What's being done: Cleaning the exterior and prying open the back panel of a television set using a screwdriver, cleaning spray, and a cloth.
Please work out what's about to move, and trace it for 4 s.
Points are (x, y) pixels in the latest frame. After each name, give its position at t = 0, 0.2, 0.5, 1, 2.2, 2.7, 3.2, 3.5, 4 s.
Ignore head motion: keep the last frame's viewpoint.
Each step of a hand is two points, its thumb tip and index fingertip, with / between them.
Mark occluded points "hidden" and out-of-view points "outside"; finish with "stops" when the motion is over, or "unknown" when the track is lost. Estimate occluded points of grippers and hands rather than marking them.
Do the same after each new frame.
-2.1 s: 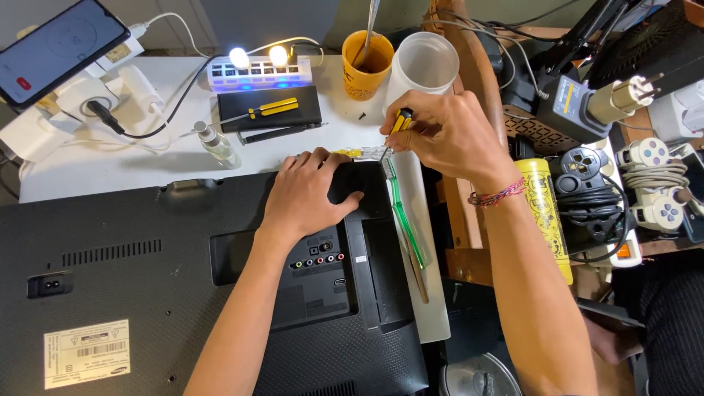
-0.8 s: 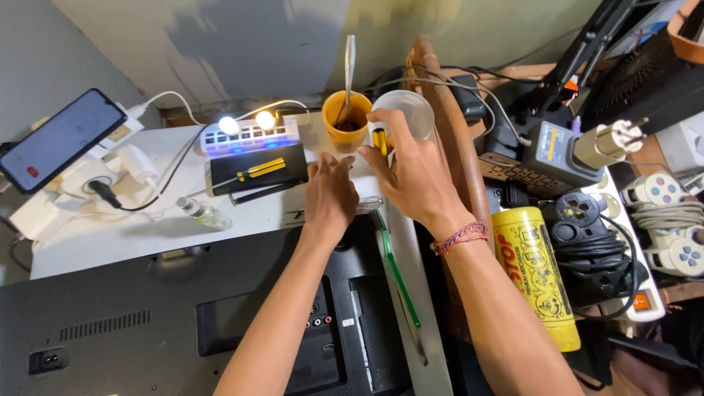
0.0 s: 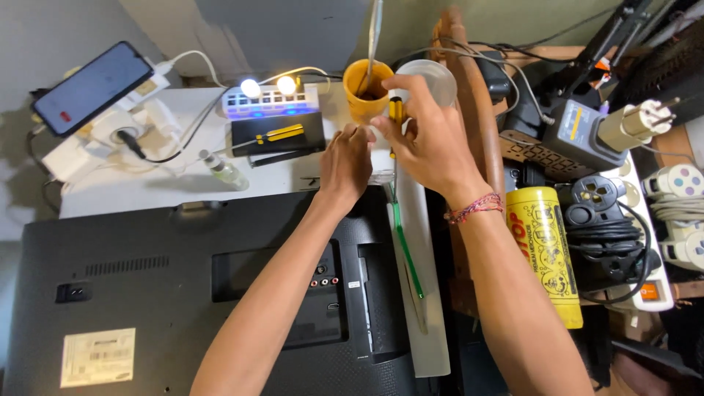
yellow and black screwdriver: (396, 132) (385, 142) (374, 150) (284, 213) (259, 208) stops
left hand: (367, 147)/(370, 142) (339, 163)/(340, 161) (239, 230)/(241, 215) (186, 218)/(187, 229) (199, 207)/(198, 218) (192, 205)/(197, 213) (150, 206)/(159, 213) (170, 207)/(173, 217) (185, 212)/(188, 222)
right hand: (380, 123)/(387, 86) (378, 118)/(381, 80) (374, 139)/(377, 100) (267, 233)/(260, 203) (232, 259)/(256, 200) (227, 262)/(254, 198) (226, 264)/(248, 202) (225, 262)/(247, 201) (232, 261)/(251, 200)

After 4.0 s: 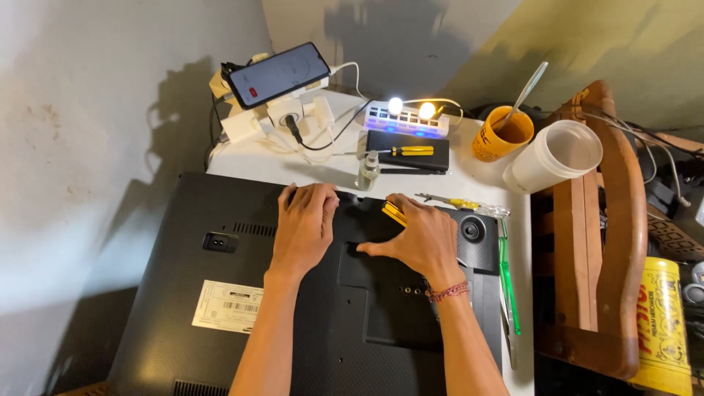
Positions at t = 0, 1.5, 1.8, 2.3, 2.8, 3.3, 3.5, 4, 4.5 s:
left hand: (337, 198)/(333, 207) (334, 176)/(334, 184) (330, 174)/(332, 179) (301, 157)/(304, 167) (322, 171)/(322, 166) (316, 192)/(319, 194) (315, 191)/(319, 193) (309, 192)/(304, 181) (317, 197)/(305, 175)
right hand: (365, 252)/(389, 202) (357, 244)/(390, 199) (355, 236)/(390, 196) (354, 236)/(390, 194) (364, 253)/(388, 201) stops

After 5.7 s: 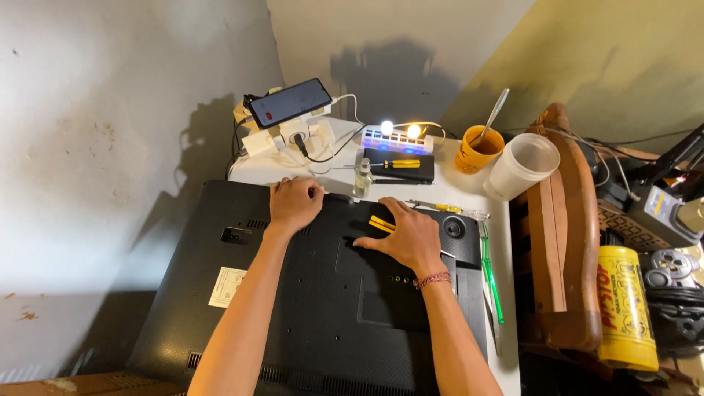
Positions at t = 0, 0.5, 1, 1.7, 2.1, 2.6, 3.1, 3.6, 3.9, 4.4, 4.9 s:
yellow and black screwdriver: (384, 225) (390, 245) (389, 256) (357, 174) (341, 177) (344, 178) (349, 181) (340, 180) (339, 179) (328, 184) (326, 180)
black flat-screen television: (319, 291) (316, 304) (308, 305) (306, 314) stops
left hand: (320, 191)/(320, 198) (306, 206)/(318, 188) (305, 212)/(315, 186) (300, 206)/(313, 183) (302, 198)/(312, 179) (305, 196)/(307, 177) (303, 197)/(308, 177) (302, 193)/(308, 177) (302, 196)/(309, 177) (325, 205)/(326, 196) (328, 203)/(324, 204)
right hand: (358, 244)/(379, 203) (359, 260)/(386, 218) (360, 255)/(380, 225) (360, 170)/(360, 171) (338, 177)/(341, 175) (344, 176)/(347, 176) (348, 179)/(351, 178) (335, 182)/(336, 179) (332, 186)/(335, 169) (314, 192)/(343, 183) (315, 190)/(336, 178)

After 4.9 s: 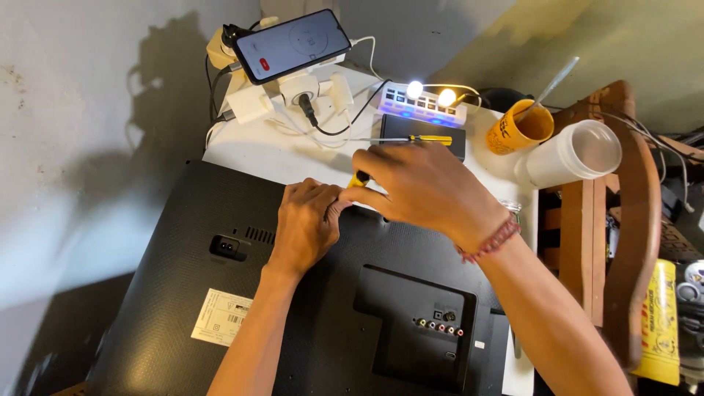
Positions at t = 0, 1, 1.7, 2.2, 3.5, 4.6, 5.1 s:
yellow and black screwdriver: (359, 181) (353, 186) (355, 189) (337, 197) hidden hidden hidden
left hand: (347, 198)/(341, 199) (357, 201)/(339, 203) (353, 203)/(358, 196) (351, 200)/(353, 204) (361, 204)/(347, 199) (350, 197)/(350, 181) (347, 203)/(339, 207)
right hand: (344, 195)/(371, 179) (339, 191)/(373, 178) (351, 200)/(370, 185) (365, 191)/(362, 182) (346, 188)/(363, 177) (365, 185)/(371, 180) (353, 193)/(351, 187)

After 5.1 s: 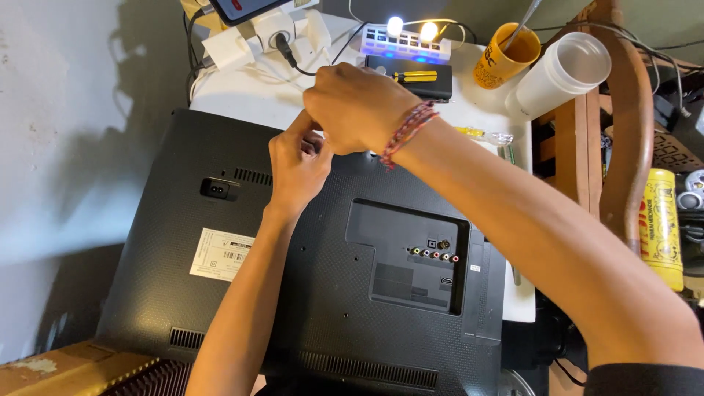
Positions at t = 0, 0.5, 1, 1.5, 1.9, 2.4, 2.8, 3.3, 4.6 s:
yellow and black screwdriver: hidden hidden (336, 131) (423, 159) (406, 161) (427, 141) (456, 128) (434, 122) (456, 177)
black flat-screen television: (312, 262) (312, 262) (312, 262) (312, 262) (318, 262) (319, 241) (320, 244) (309, 245) (307, 233)
left hand: (334, 135)/(325, 138) (317, 141)/(323, 140) (350, 138)/(335, 119) (369, 150)/(350, 149) (370, 143)/(352, 148) (360, 133)/(354, 129) (437, 152)/(444, 145) (434, 152)/(438, 147) (448, 191)/(450, 185)
right hand: (339, 124)/(337, 122) (338, 118)/(340, 123) (354, 110)/(364, 121) (421, 173)/(432, 155) (399, 187)/(410, 157) (429, 146)/(435, 140) (461, 149)/(460, 137) (439, 134)/(438, 131) (452, 183)/(450, 184)

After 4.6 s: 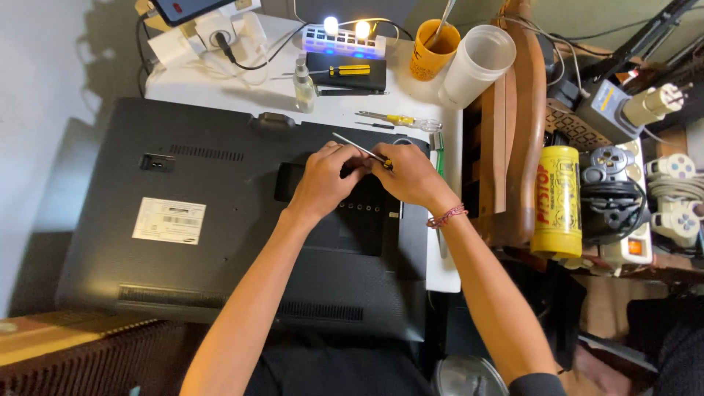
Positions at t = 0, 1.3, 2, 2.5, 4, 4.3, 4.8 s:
yellow and black screwdriver: (377, 157) (372, 186) (379, 204) (373, 203) (326, 181) (337, 179) (323, 183)
left hand: (367, 169)/(365, 163) (323, 203)/(333, 204) (328, 204)/(333, 198) (329, 203)/(334, 206) (336, 202)/(340, 198) (344, 206)/(334, 201) (342, 203)/(343, 197)
right hand: (373, 162)/(373, 164) (373, 199)/(366, 182) (378, 214)/(375, 208) (368, 209)/(366, 202) (328, 175)/(327, 180) (318, 187)/(361, 186) (373, 165)/(349, 186)

